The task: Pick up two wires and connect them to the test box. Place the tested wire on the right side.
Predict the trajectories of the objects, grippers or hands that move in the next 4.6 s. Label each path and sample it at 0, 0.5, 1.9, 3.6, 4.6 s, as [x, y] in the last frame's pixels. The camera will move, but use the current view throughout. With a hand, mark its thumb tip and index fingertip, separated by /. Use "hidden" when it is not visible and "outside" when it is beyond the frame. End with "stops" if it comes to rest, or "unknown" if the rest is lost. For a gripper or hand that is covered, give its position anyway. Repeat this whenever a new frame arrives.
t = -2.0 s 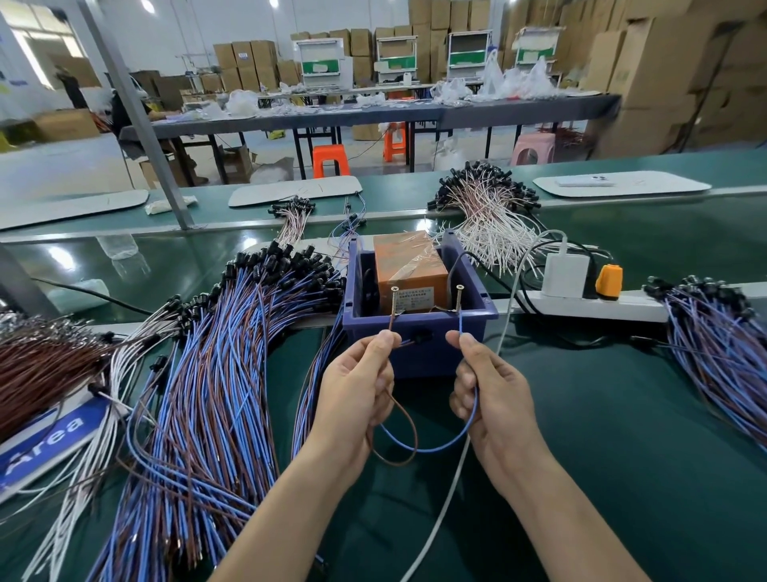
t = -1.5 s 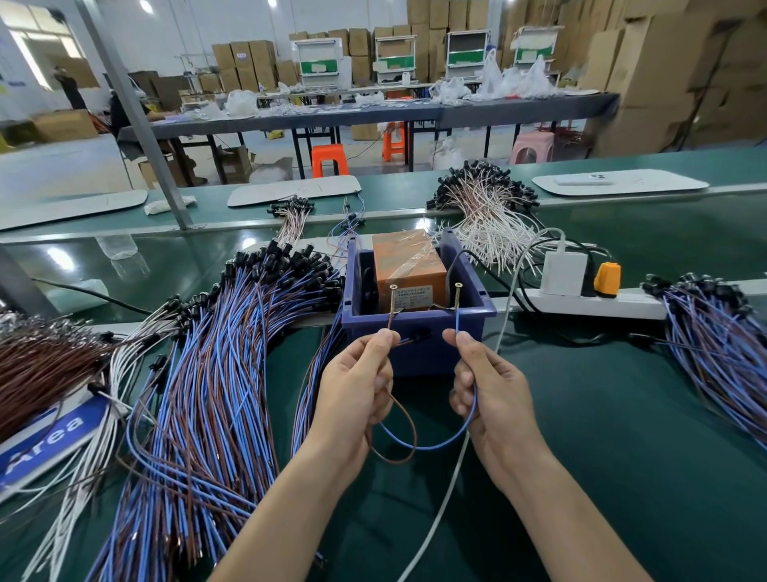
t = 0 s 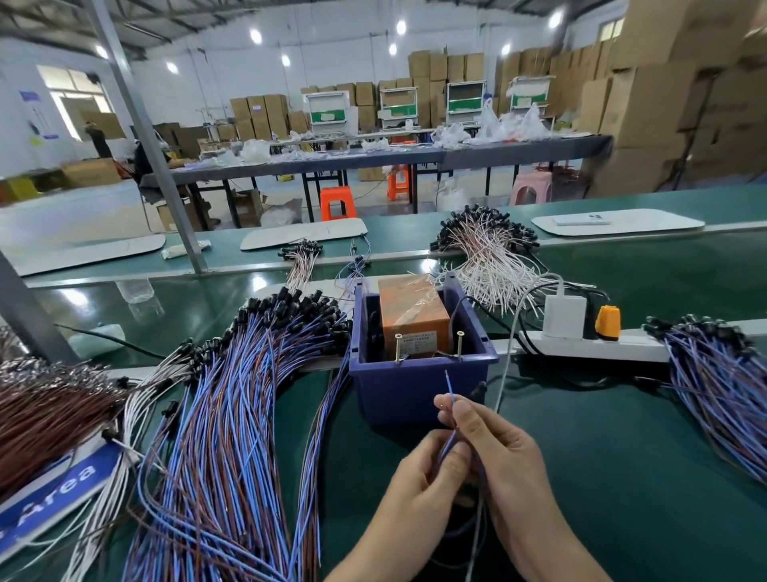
blue and brown wire pair with black bulb socket: [461, 486] [437, 434] hidden hidden hidden
blue and brown wire pair with black bulb socket: hidden hidden hidden [377, 357] [431, 510]
left hand: [464, 445]/[480, 442] [448, 436]/[460, 433] [270, 302]/[265, 307] [232, 291]/[268, 318] [422, 424]/[442, 427]
right hand: [455, 412]/[439, 401] [463, 401]/[450, 381] [439, 395]/[448, 434] [490, 332]/[423, 321] [424, 439]/[417, 450]

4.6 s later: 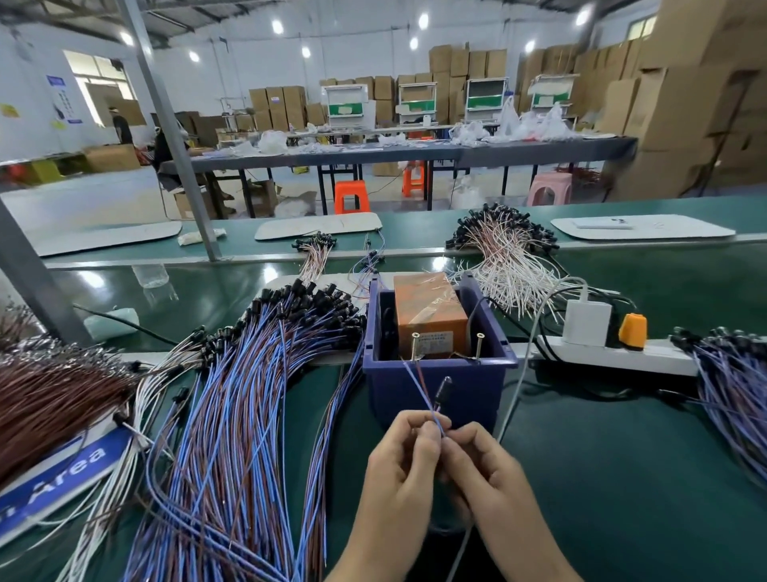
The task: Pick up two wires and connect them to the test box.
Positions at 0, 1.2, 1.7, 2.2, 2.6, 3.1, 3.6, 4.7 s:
blue and brown wire pair with black bulb socket: [443, 522] [450, 537] [449, 530] [431, 501] stops
left hand: [437, 430]/[458, 435] [436, 428]/[450, 451] [422, 424]/[430, 447] [389, 408]/[402, 438] [391, 405]/[404, 425] [393, 402]/[409, 429] [392, 402]/[406, 425] [396, 403]/[408, 420]
right hand: [438, 446]/[430, 458] [449, 447]/[437, 425] [481, 419]/[469, 413] [506, 406]/[493, 405] [513, 403]/[503, 399] [507, 404]/[500, 399] stops

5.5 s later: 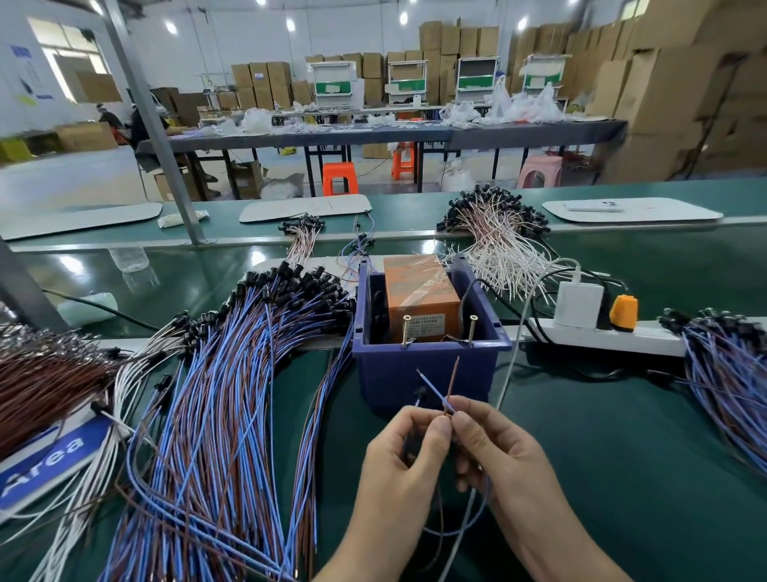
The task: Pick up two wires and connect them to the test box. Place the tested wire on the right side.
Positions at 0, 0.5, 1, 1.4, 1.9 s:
blue and brown wire pair with black bulb socket: [448, 532] [452, 511] [440, 408] [531, 390] outside
left hand: [450, 420]/[463, 434] [417, 396]/[440, 421] [337, 382]/[374, 380] [394, 352]/[411, 332] [724, 296]/[736, 286]
right hand: [460, 438]/[435, 406] [497, 397]/[482, 399] [560, 393]/[543, 385] [678, 416]/[659, 415] outside

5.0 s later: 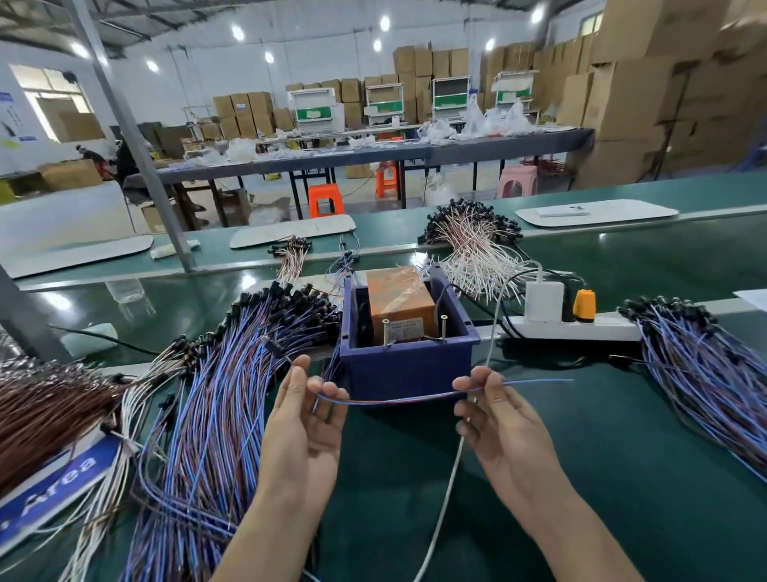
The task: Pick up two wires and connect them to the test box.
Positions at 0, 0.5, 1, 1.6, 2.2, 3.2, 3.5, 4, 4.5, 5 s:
blue and brown wire pair with black bulb socket: [405, 400] [414, 514] [414, 520] [409, 504] [403, 481] stops
left hand: [301, 367]/[313, 355] [394, 411]/[403, 410] [414, 408]/[427, 422] [379, 396]/[394, 417] [363, 385]/[380, 407] [366, 386]/[384, 407] stops
right hand: [486, 378]/[463, 374] [431, 408]/[423, 401] [414, 419]/[411, 427] [448, 399]/[442, 394] [462, 384]/[458, 389] stops

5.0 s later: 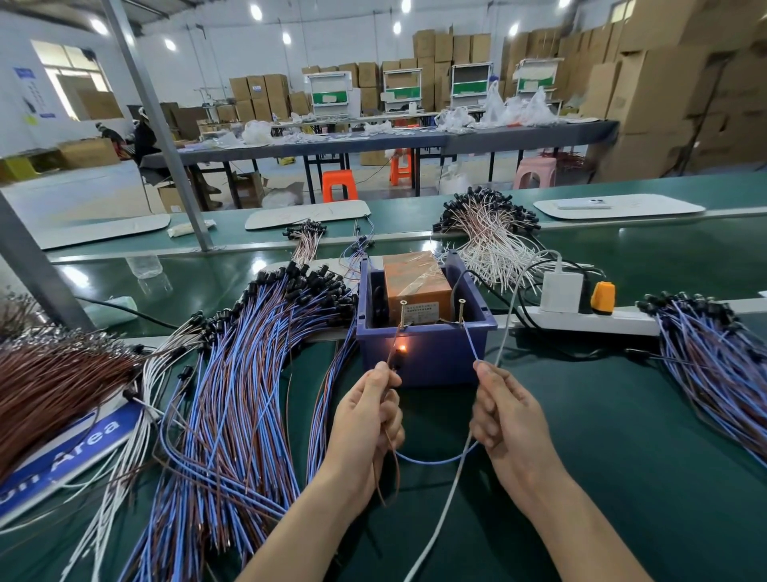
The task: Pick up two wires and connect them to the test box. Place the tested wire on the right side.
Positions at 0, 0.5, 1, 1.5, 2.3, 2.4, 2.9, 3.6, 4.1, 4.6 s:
blue and brown wire pair with black bulb socket: [412, 460] [419, 476] [440, 492] [438, 488] [542, 365] [604, 365] hidden hidden hidden hidden
left hand: [384, 365]/[400, 386] [402, 374]/[419, 396] [436, 405]/[452, 408] [428, 398]/[443, 407] [428, 311]/[446, 296] [494, 290]/[509, 275] [697, 335]/[719, 336] [284, 319]/[291, 319] [254, 304]/[247, 308] [248, 296]/[246, 319]
right hand: [477, 367]/[472, 372] [459, 378]/[449, 374] [448, 387]/[429, 380] [459, 382]/[444, 382] [664, 394]/[650, 390] [755, 411]/[721, 398] [720, 411]/[704, 394] [478, 376]/[452, 380] [490, 374]/[456, 379] [498, 371]/[462, 378]

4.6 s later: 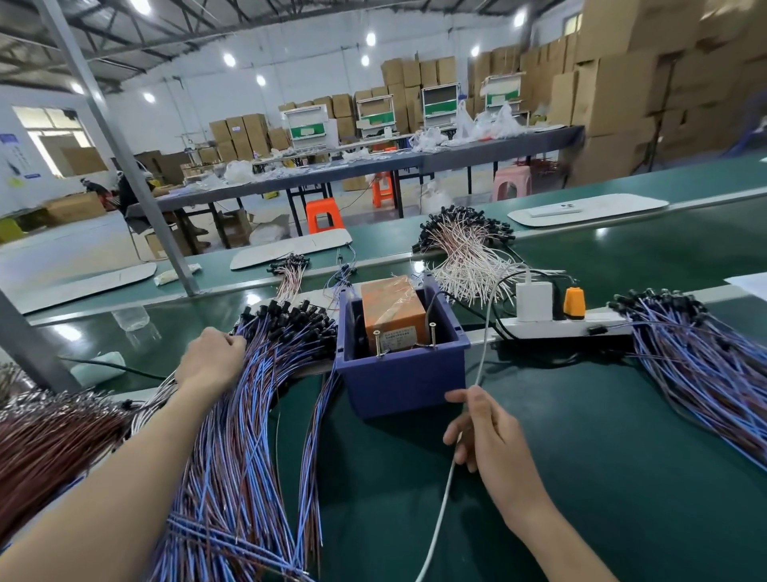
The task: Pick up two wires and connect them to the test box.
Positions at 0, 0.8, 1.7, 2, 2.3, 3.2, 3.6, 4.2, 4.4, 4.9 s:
blue and brown wire pair with black bulb socket: hidden hidden [245, 408] [232, 356] [266, 375] [419, 459] [420, 489] [417, 507] [424, 503] [409, 485]
left hand: [231, 340]/[231, 363] [237, 338]/[242, 336] [255, 311]/[253, 313] [209, 231]/[211, 231] unknown
right hand: [474, 390]/[442, 400] [477, 392]/[448, 400] [477, 385]/[449, 395] [479, 384]/[449, 395] [466, 387]/[435, 401] [463, 397]/[445, 385] [423, 426]/[419, 442] [435, 417]/[420, 427] [463, 395]/[442, 411] [466, 392]/[448, 409]

